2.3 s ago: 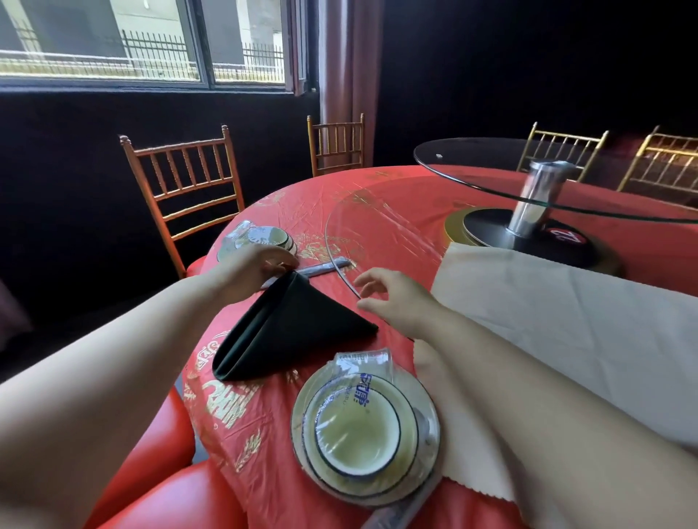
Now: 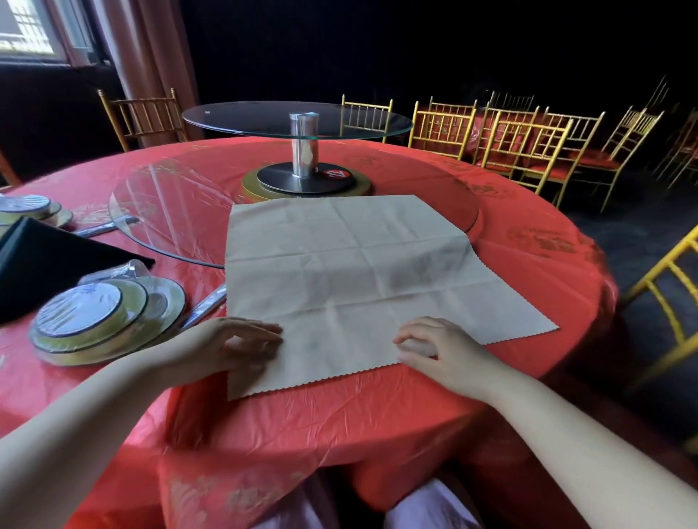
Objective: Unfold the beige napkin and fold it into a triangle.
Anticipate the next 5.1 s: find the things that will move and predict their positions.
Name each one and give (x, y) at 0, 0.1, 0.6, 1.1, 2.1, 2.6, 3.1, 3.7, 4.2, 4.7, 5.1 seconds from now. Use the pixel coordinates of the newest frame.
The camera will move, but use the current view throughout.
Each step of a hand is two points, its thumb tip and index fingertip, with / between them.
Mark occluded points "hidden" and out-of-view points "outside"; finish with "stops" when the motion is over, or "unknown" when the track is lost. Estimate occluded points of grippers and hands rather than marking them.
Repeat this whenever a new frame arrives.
beige cloth napkin: (354, 273) (356, 273) (363, 277) (380, 285) (366, 251) (376, 280) (388, 316) (380, 313) (374, 307) stops
left hand: (268, 368)/(284, 338) (268, 374)/(282, 347) (303, 342)/(298, 343) (308, 312)/(330, 300) (286, 287)/(296, 272) unknown
right hand: (394, 353)/(391, 339) (380, 361)/(377, 344) (380, 374)/(374, 351) (444, 349)/(440, 350) (399, 289)/(400, 269) unknown

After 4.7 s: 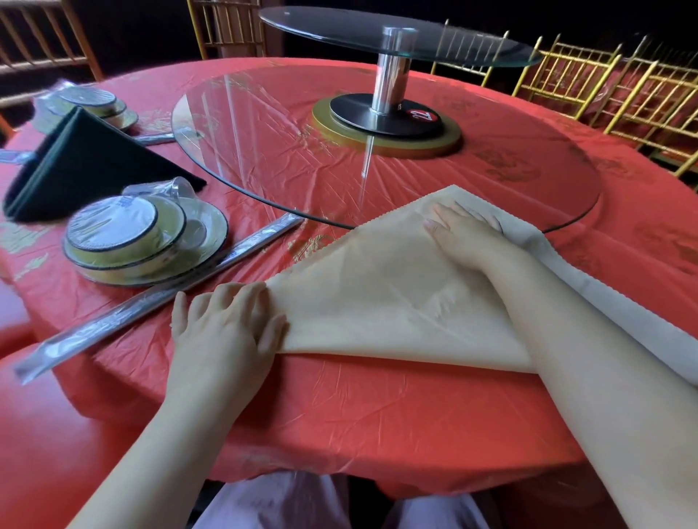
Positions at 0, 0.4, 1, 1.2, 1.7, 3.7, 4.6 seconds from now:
beige cloth napkin: (431, 289) (432, 286) (440, 286) (449, 282) (455, 293) (437, 302) (422, 293)
left hand: (281, 318)/(263, 298) (276, 310)/(257, 291) (295, 316)/(287, 309) (304, 327)/(284, 312) (301, 317)/(280, 267) (271, 334)/(323, 343) (508, 331)/(501, 281)
right hand: (428, 219)/(433, 205) (429, 212)/(435, 197) (416, 209)/(425, 183) (327, 298)/(321, 258) (320, 326)/(313, 283) (453, 350)/(447, 303) (522, 347)/(508, 304)

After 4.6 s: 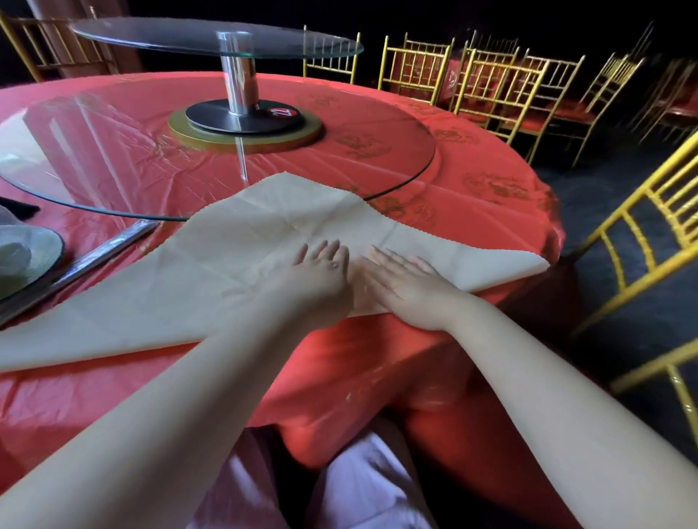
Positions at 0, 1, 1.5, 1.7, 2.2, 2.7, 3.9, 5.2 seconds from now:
beige cloth napkin: (278, 262) (287, 259) (284, 259) (288, 257) (282, 261) (289, 260) (253, 275) (242, 276)
left hand: (352, 274)/(343, 236) (439, 283)/(419, 244) (438, 280)/(421, 240) (441, 277)/(450, 249) (445, 291)/(450, 282) (479, 245)/(476, 253) (331, 253)/(307, 221) (345, 285)/(317, 241)
right hand: (369, 285)/(356, 254) (444, 262)/(426, 242) (477, 244)/(467, 218) (483, 280)/(474, 264) (493, 287)/(485, 278) (500, 245)/(493, 239) (322, 193)/(330, 198) (302, 178)/(325, 169)

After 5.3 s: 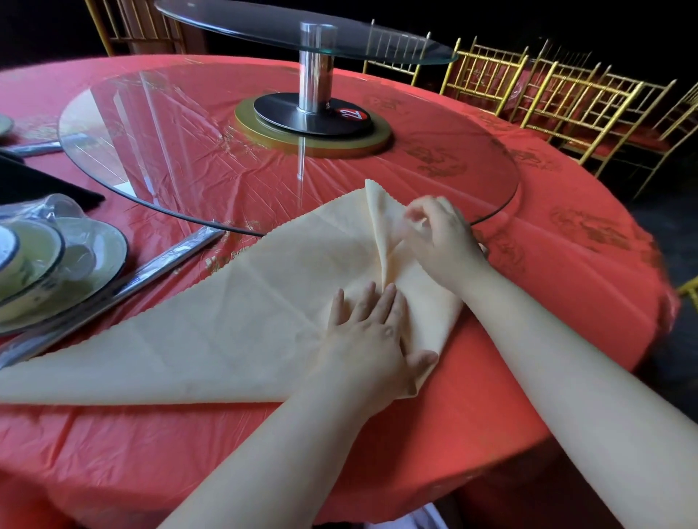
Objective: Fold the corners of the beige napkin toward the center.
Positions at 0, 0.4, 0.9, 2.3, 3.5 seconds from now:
beige cloth napkin: (308, 303) (320, 300) (318, 299) (314, 289) (359, 364)
left hand: (433, 344)/(400, 280) (441, 362)/(400, 285) (440, 387)/(403, 287) (396, 406)/(405, 293) (76, 331)/(106, 331)
right hand: (396, 223)/(404, 218) (427, 356)/(434, 337) (445, 316)/(449, 301) (415, 390)/(414, 385) (470, 462)/(453, 441)

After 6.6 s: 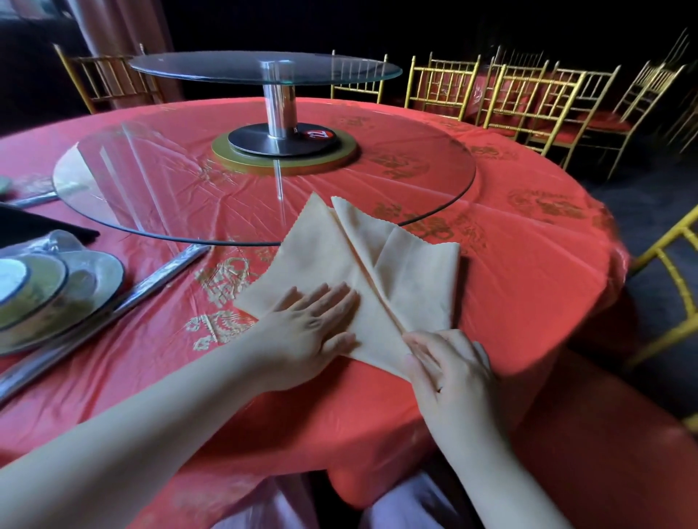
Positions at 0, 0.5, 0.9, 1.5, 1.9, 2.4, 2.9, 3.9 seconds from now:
left hand: (361, 339)/(361, 284) (356, 333)/(359, 289) (307, 308)/(317, 269) (289, 300)/(314, 247) (353, 337)/(348, 291) (354, 336)/(363, 299) (414, 354)/(388, 285) (415, 354)/(420, 303)
right hand: (408, 353)/(403, 335) (345, 382)/(346, 360) (343, 383)/(348, 367) (342, 384)/(348, 366) (377, 393)/(374, 373) (432, 414)/(412, 379) (430, 365)/(431, 356) (432, 353)/(418, 329)

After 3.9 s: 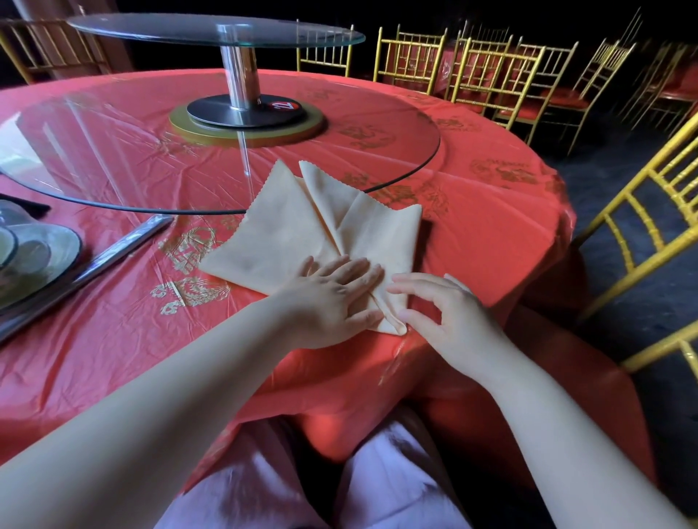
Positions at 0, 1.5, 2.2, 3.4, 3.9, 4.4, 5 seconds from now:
beige cloth napkin: (318, 242) (316, 243) (319, 239) (326, 235) (332, 239) stops
left hand: (380, 307)/(384, 261) (413, 321)/(400, 264) (413, 324)/(372, 236) (359, 275)/(369, 237) unknown
right hand: (396, 304)/(383, 284) (405, 244)/(403, 225) (372, 313)/(364, 266) (381, 308)/(362, 264) (381, 308)/(348, 273) stops

